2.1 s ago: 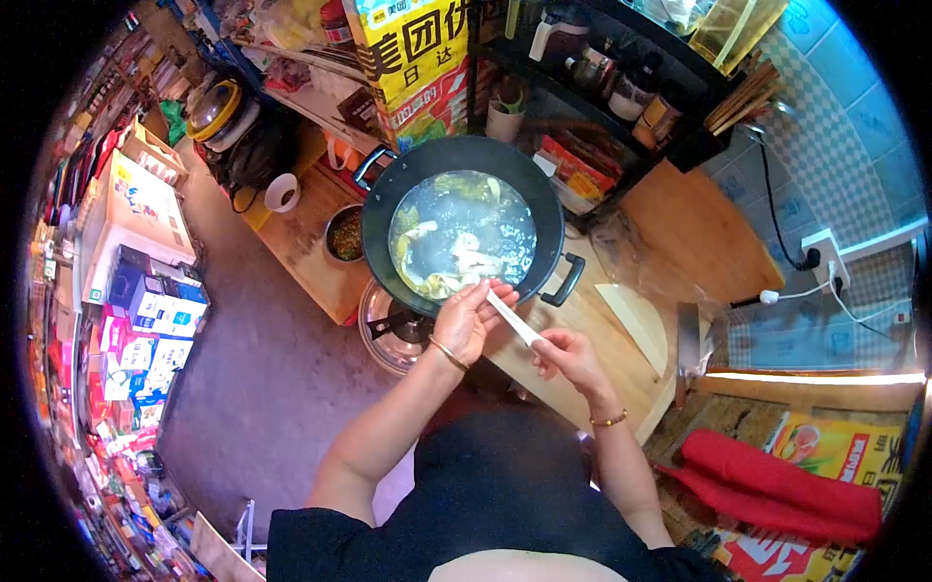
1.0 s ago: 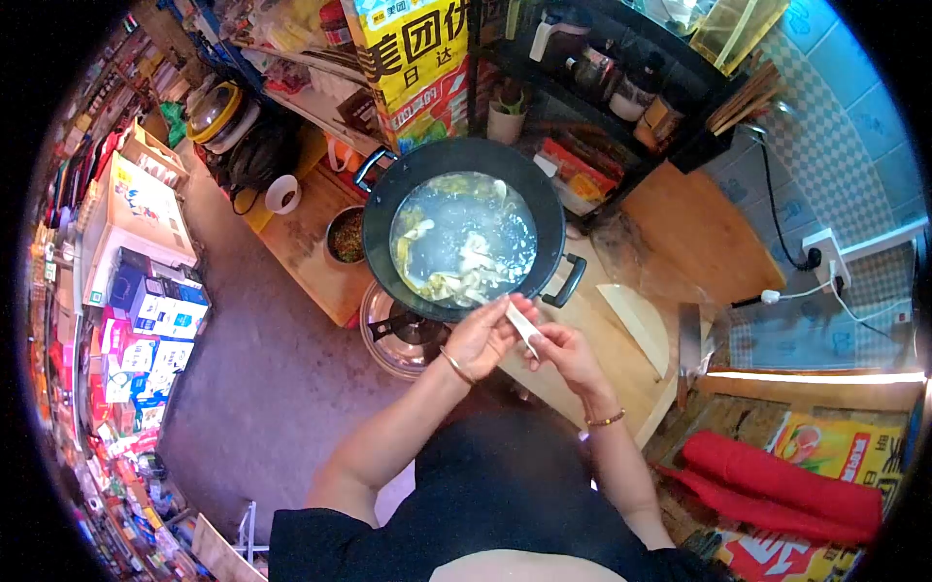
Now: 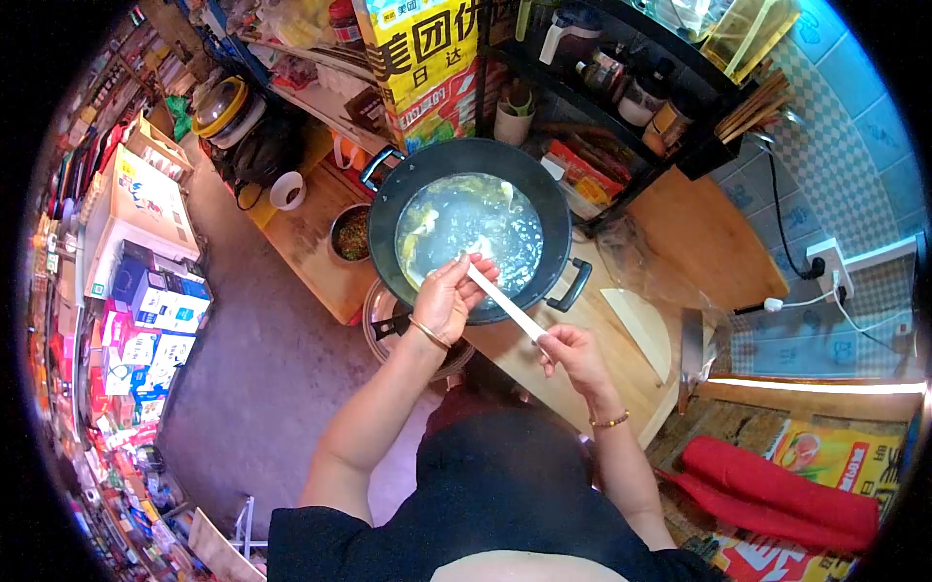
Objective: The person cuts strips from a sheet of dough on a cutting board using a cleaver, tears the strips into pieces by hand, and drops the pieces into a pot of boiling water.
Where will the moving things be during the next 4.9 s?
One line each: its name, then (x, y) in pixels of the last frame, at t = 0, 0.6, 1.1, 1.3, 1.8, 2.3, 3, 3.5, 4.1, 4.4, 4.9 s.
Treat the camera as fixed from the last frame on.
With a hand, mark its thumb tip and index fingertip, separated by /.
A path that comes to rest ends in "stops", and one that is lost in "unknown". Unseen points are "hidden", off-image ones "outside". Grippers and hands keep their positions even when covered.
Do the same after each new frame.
short white dough strip: (508, 306) (507, 318) (516, 326) (509, 322) (516, 315) (499, 313) (495, 307) (485, 298) (469, 200) (511, 205) hidden
left hand: (463, 258)/(479, 260) (470, 281)/(486, 282) (500, 305)/(524, 314) (479, 287)/(494, 288) (481, 289)/(512, 304) (461, 274)/(474, 273) (457, 273)/(474, 272) (461, 275)/(475, 270) (426, 173)/(442, 167) (420, 211)/(432, 212) (588, 344)/(585, 341)
right hand: (541, 336)/(537, 344) (534, 338)/(528, 341) (526, 331)/(518, 335) (525, 339)/(523, 343) (533, 326)/(526, 332) (529, 330)/(527, 335) (525, 323)/(519, 327) (499, 306)/(498, 309) (514, 219)/(514, 222) (600, 259)/(599, 248) (685, 381)/(693, 363)

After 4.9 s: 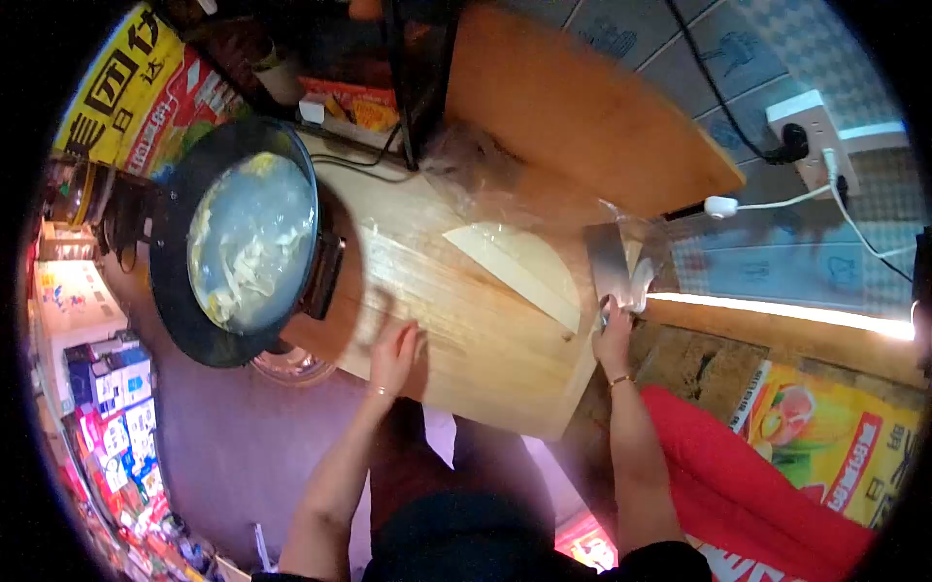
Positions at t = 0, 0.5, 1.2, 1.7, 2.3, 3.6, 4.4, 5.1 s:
cleaver with wooden handle: (607, 269) (512, 261) (491, 254) (496, 260) (547, 300) (605, 275) stops
long white dough strip: hidden hidden (496, 272) (496, 272) (496, 272) (517, 284) (470, 349) (420, 343)
left hand: (412, 330)/(412, 325) (445, 235)/(440, 229) (451, 236)/(441, 231) (452, 238)/(441, 234) (453, 237)/(443, 233) (457, 238)/(449, 231) (389, 330)/(382, 324) (347, 327)/(343, 317)
right hand: (605, 327)/(612, 301) (551, 296)/(551, 291) (525, 279)/(531, 278) (522, 281)/(534, 282) (579, 326)/(589, 325) (589, 332)/(595, 330) (564, 359)/(569, 348) (366, 298)/(380, 272)

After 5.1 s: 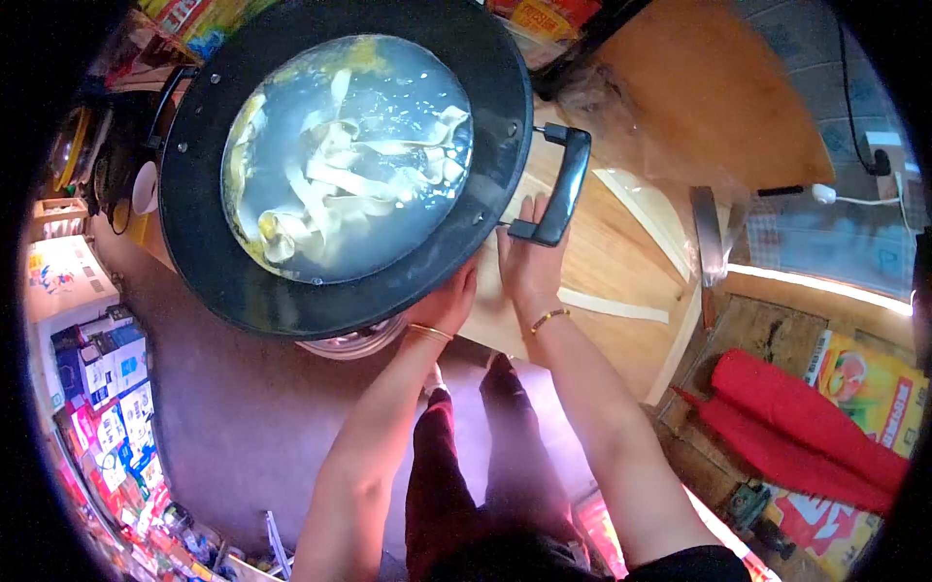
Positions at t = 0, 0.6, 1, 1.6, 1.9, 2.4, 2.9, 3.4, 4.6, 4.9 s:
long white dough strip: (565, 297) (582, 302) (592, 304) (564, 293) (572, 297) (574, 296) (582, 298) stops
right hand: (504, 238)/(531, 204) (529, 239)/(557, 209) (533, 237)/(556, 208) (557, 251)/(574, 226) (586, 240)/(605, 215) (598, 261)/(616, 236) (618, 263)/(631, 236) (642, 266)/(657, 243) (669, 281)/(684, 257) (656, 286)/(671, 258)

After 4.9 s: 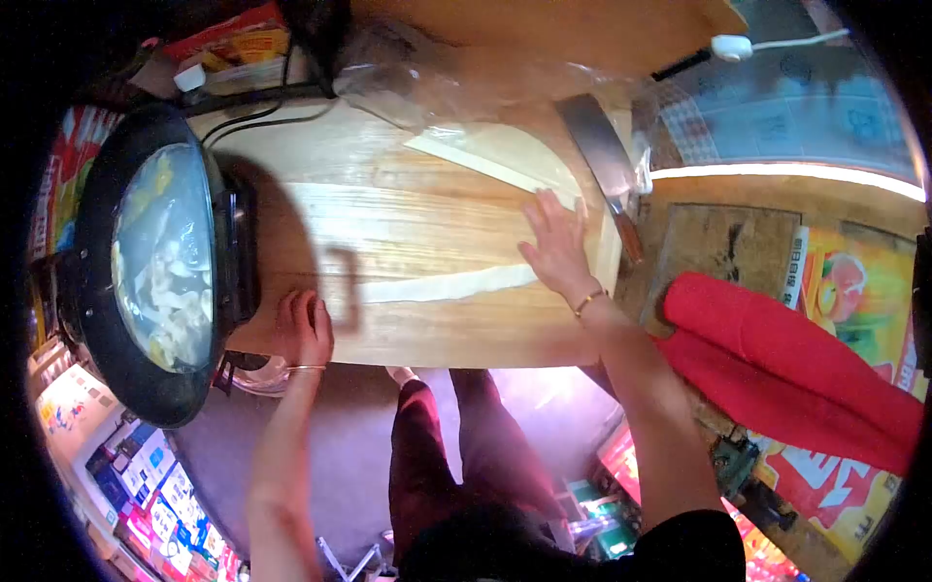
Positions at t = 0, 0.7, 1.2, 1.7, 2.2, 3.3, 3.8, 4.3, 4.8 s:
long white dough strip: (444, 287) (452, 286) (475, 294) (255, 475) (157, 493) (136, 429) (137, 426) (125, 393) (140, 398)
left hand: (320, 301)/(311, 292) (359, 291)/(345, 289) (382, 322)/(373, 305) (227, 467)/(244, 436) (113, 469)/(128, 454) (110, 388)/(125, 387) (82, 389)/(94, 380) (79, 343)/(93, 327) (90, 366)/(101, 355)
right hand: (523, 242)/(532, 203) (548, 234)/(565, 198) (402, 325)/(388, 300) (244, 492)/(262, 488) (169, 503)/(177, 493) (134, 453)/(136, 435) (196, 461)/(212, 457) (143, 428)/(148, 418) (181, 428)/(200, 425)

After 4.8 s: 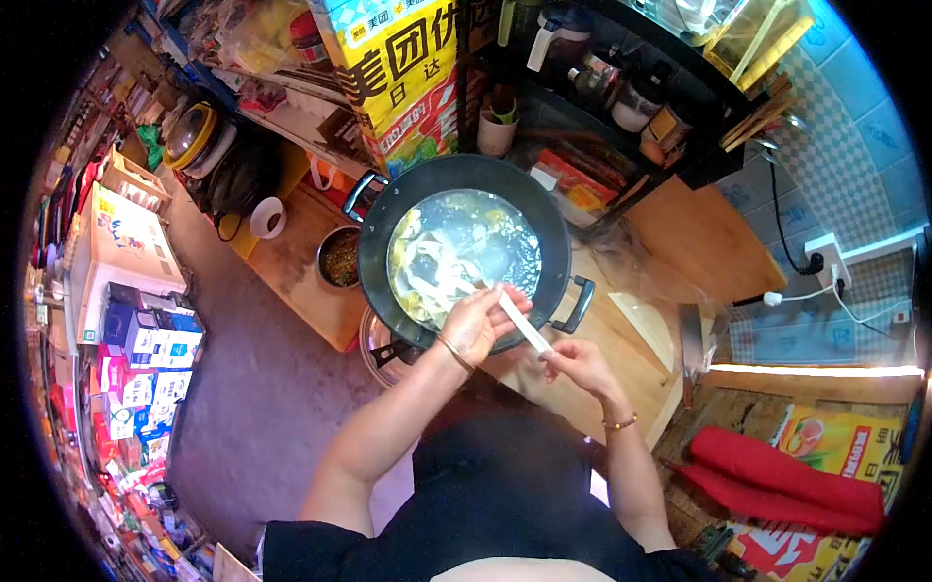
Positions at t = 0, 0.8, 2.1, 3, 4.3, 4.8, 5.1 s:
long white dough strip: (526, 326) (528, 311) (536, 320) (523, 304) (533, 315) (526, 308) (543, 329)
left hand: (495, 285)/(511, 289) (477, 251)/(493, 255) (497, 276)/(515, 277) (461, 246)/(478, 246) (490, 272)/(522, 282) (462, 243)/(479, 245) (522, 294)/(540, 300)
right hand: (546, 353)/(542, 359) (568, 357)/(560, 362) (567, 352)/(556, 352) (572, 349)/(563, 354) (564, 337)/(552, 343) (573, 352)/(566, 359) (557, 341)/(543, 345)

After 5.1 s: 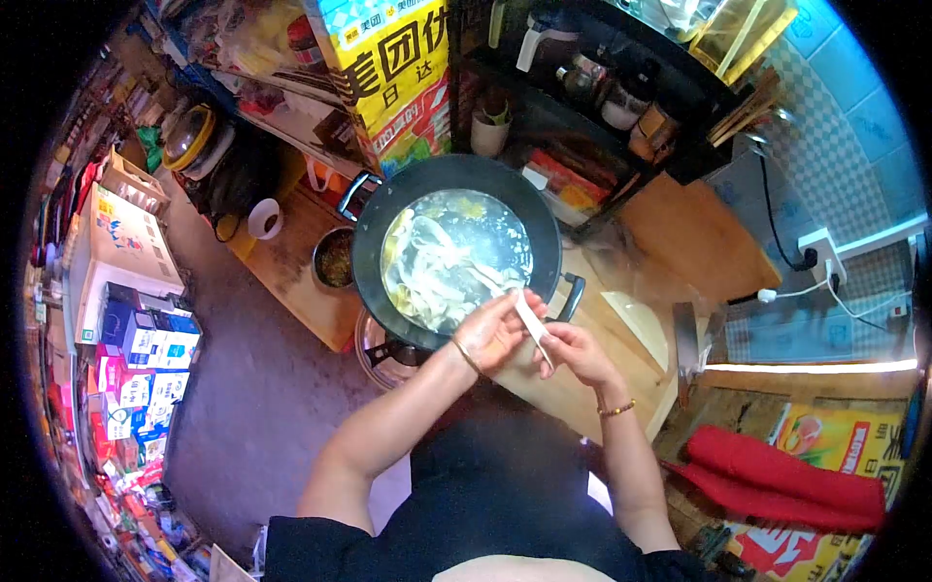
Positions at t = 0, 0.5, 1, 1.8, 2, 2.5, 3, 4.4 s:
long white dough strip: (532, 323) (535, 333) (516, 307) (534, 329) (522, 317) (529, 330) (513, 305) (512, 313)
left hand: (511, 289)/(529, 295) (522, 305)/(545, 322) (463, 253)/(480, 257) (510, 294)/(534, 305) (484, 272)/(499, 273) (509, 299)/(526, 303) (458, 248)/(470, 245) (467, 263)/(484, 265)
right hand: (545, 335)/(532, 340) (545, 337)/(534, 345) (558, 348)/(549, 357) (543, 338)/(534, 343) (547, 344)/(542, 351) (539, 340)/(527, 343) (559, 348)/(554, 356) (546, 346)/(540, 352)

